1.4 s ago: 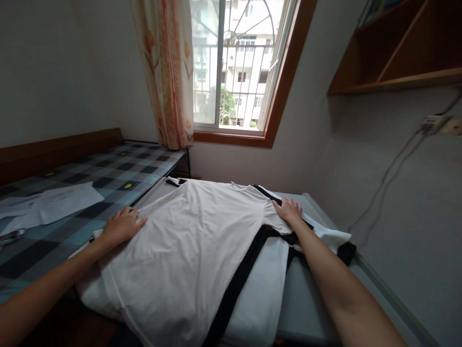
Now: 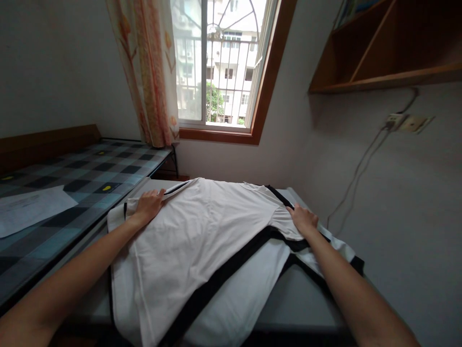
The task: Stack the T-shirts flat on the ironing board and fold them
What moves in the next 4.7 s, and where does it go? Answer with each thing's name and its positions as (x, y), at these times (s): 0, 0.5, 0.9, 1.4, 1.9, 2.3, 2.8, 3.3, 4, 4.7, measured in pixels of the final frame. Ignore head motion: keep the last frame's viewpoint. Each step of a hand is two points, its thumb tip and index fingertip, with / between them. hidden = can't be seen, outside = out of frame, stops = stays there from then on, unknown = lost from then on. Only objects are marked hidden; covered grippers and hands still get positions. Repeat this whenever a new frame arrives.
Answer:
white T-shirt with black stripes: (206, 231) (206, 229) (208, 229) (209, 231) (210, 216) (221, 223) (223, 224) (218, 217) (216, 197) (210, 206)
larger white T-shirt with black stripes: (242, 284) (238, 287) (239, 286) (239, 289) (207, 279) (209, 294) (213, 293) (211, 281) (215, 225) (206, 242)
left hand: (164, 200)/(164, 192) (145, 210)/(134, 209) unknown
right hand: (288, 207)/(294, 210) (288, 207)/(294, 210) (288, 207)/(293, 209) (288, 207)/(293, 210) (289, 221)/(295, 224) (314, 255)/(321, 260) (306, 252)/(304, 242) (286, 230)/(284, 224) (264, 212)/(268, 206) (278, 236)/(275, 225)

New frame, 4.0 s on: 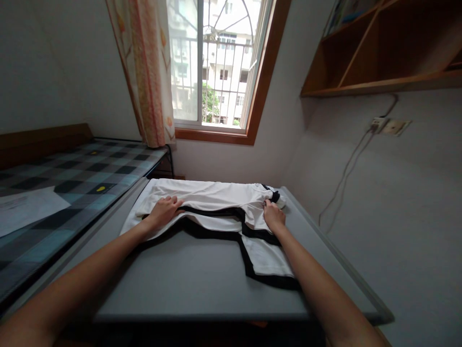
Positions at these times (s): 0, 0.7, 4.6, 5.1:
white T-shirt with black stripes: (213, 197) (208, 206) (202, 206) (203, 207)
larger white T-shirt with black stripes: (213, 224) (205, 240) (217, 248) (201, 246)
left hand: (184, 211)/(183, 205) (165, 219)/(166, 221) (181, 260)/(188, 246) (169, 229)/(167, 212)
right hand: (260, 211)/(264, 205) (273, 233)/(271, 223) (241, 207)/(241, 203) (246, 215)/(247, 207)

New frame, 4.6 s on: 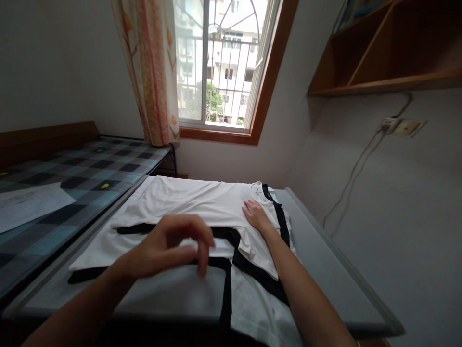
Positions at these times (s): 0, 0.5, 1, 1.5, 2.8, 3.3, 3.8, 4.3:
white T-shirt with black stripes: (204, 205) (205, 206) (206, 205) (207, 198) stops
larger white T-shirt with black stripes: (218, 249) (202, 245) (203, 244) (204, 229) (202, 225) stops
left hand: (181, 259)/(189, 246) (170, 227)/(169, 210) (153, 228)/(153, 211) (161, 214)/(159, 200) (154, 211)/(161, 203) (157, 210)/(162, 202) (159, 208)/(163, 203) (149, 207)/(152, 205)
right hand: (243, 207)/(243, 203) (248, 215)/(249, 207) (268, 226)/(271, 216) (261, 213)/(265, 205) (257, 213)/(261, 206) (258, 211)/(260, 206) (235, 223)/(233, 217) (243, 225)/(240, 226)

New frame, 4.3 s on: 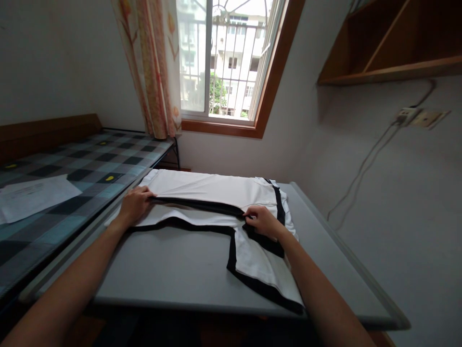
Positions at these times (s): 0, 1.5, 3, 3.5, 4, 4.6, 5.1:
left hand: (154, 200)/(156, 198) (150, 197)/(152, 193) (139, 198)/(143, 194) (139, 196)/(142, 193) (166, 202)/(168, 200) (166, 202)/(168, 200) (161, 201)/(165, 198)
right hand: (247, 219)/(243, 220) (277, 203)/(278, 201) (267, 207)/(268, 201) (266, 210)/(269, 212) (243, 220)/(246, 219) (245, 221)/(245, 221) (255, 205)/(254, 207)

